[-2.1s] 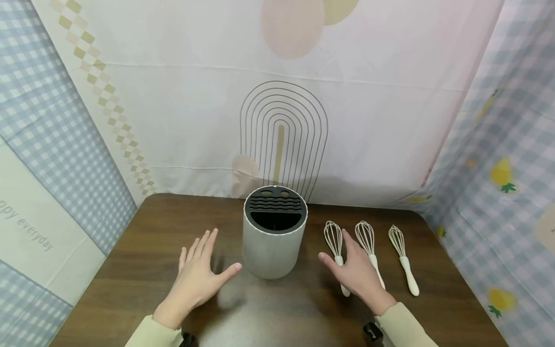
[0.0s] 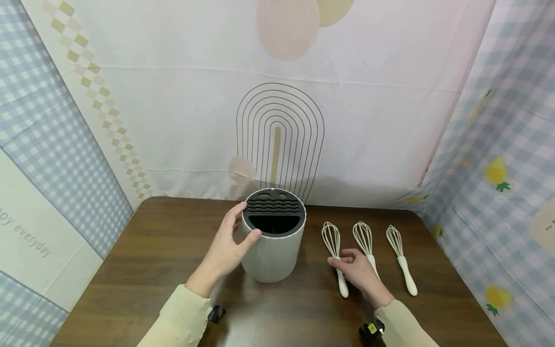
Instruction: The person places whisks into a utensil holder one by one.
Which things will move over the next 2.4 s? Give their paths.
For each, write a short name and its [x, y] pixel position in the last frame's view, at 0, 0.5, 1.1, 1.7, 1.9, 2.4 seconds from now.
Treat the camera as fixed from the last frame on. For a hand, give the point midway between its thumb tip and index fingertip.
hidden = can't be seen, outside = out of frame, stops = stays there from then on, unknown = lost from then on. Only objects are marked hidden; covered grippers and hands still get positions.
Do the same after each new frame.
white whisk: [336, 258] [336, 259] [337, 259] [345, 217] [347, 205] [332, 191]
right hand: [338, 253] [339, 259] [339, 260] [346, 220] [346, 210] [325, 197]

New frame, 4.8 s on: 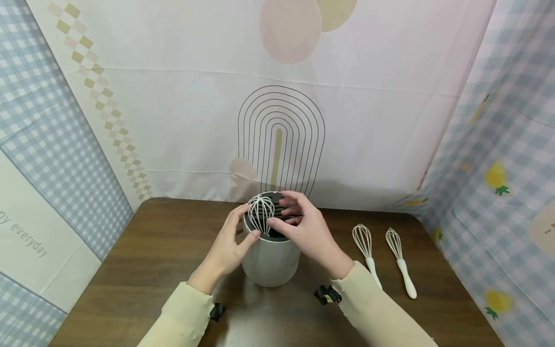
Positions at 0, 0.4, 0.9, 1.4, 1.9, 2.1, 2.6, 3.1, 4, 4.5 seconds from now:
white whisk: [369, 260] [369, 260] [369, 260] [369, 260] [369, 260] [369, 260] [369, 260] [370, 259] [373, 252] [360, 231]
right hand: [277, 207] [297, 204] [324, 216] [341, 237] [361, 250] [368, 251] [373, 258] [372, 263] [374, 260] [361, 238]

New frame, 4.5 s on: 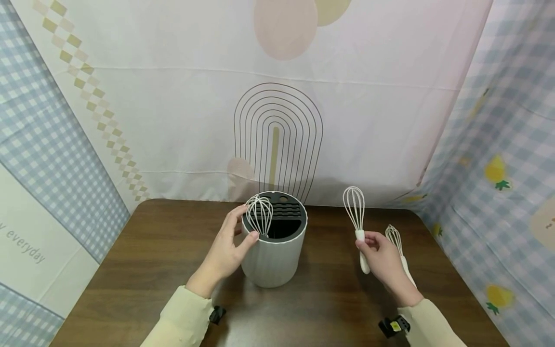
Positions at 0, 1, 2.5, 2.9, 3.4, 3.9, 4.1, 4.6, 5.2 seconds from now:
white whisk: [359, 232] [345, 203] [295, 200] [285, 211] [281, 223] [284, 225] [289, 224] stops
right hand: [360, 237] [339, 210] [294, 204] [289, 205] [284, 211] [285, 215] [290, 216] [319, 213] [347, 225]

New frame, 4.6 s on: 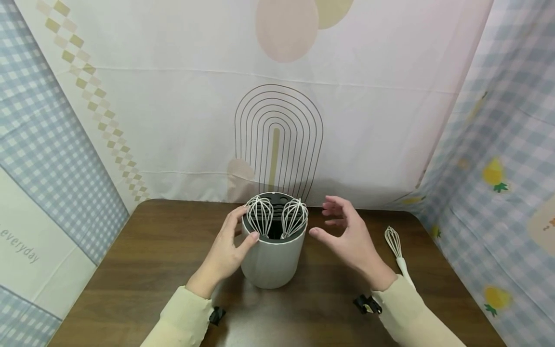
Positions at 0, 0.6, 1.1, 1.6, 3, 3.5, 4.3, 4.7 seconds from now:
white whisk: [401, 261] [401, 261] [401, 261] [401, 261] [401, 261] [398, 255] [380, 227] [368, 217]
right hand: [320, 214] [348, 226] [367, 237] [388, 245] [403, 263] [400, 259] [380, 231] [365, 221]

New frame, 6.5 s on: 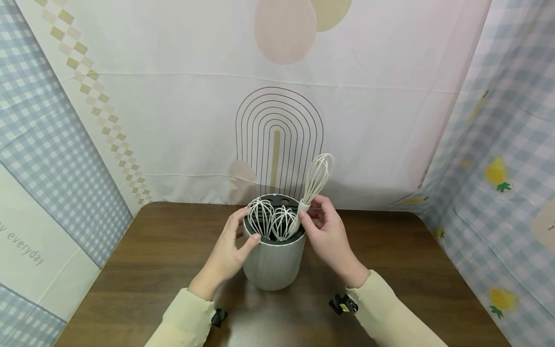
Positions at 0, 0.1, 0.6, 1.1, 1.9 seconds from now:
white whisk: [306, 200] [305, 202] [302, 205] [298, 210] [297, 217]

